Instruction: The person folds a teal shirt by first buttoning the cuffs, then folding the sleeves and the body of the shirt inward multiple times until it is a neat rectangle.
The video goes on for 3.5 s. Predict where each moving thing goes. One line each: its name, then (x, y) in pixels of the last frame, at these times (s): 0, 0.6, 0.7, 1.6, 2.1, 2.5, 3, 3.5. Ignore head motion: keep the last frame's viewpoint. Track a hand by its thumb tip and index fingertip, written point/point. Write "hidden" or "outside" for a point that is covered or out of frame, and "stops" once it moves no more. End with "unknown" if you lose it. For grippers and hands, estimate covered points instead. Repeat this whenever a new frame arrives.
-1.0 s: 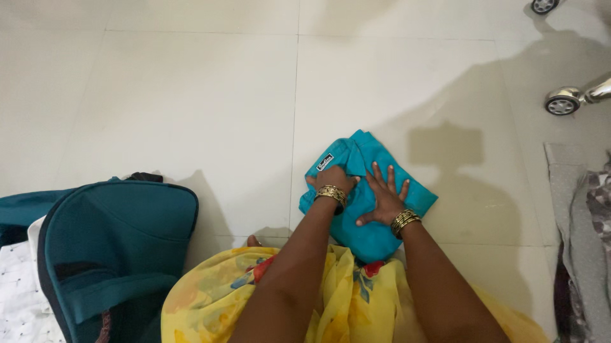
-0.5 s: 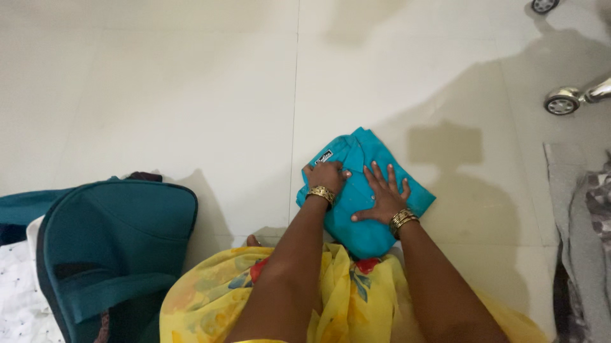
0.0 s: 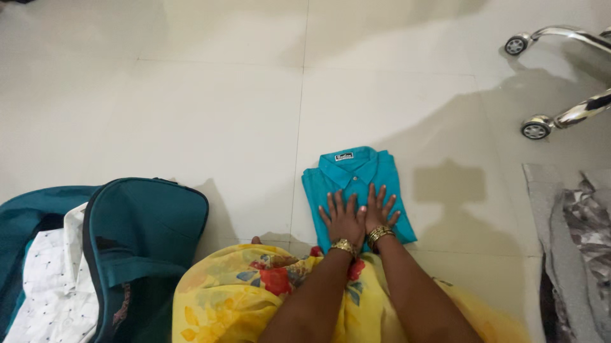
left hand: (364, 207)/(353, 191) (366, 220)/(357, 194) (367, 224)/(357, 198) (370, 234)/(359, 199) (371, 232)/(363, 204) (371, 238)/(359, 200) (314, 199)/(299, 194) (333, 209)/(315, 208)
right hand: (360, 208)/(372, 185) (365, 182)/(373, 166) (365, 177)/(373, 161) (297, 190)/(303, 166) (361, 219)/(360, 195) (360, 218)/(376, 191) (426, 201)/(425, 200) (396, 210)/(403, 213)

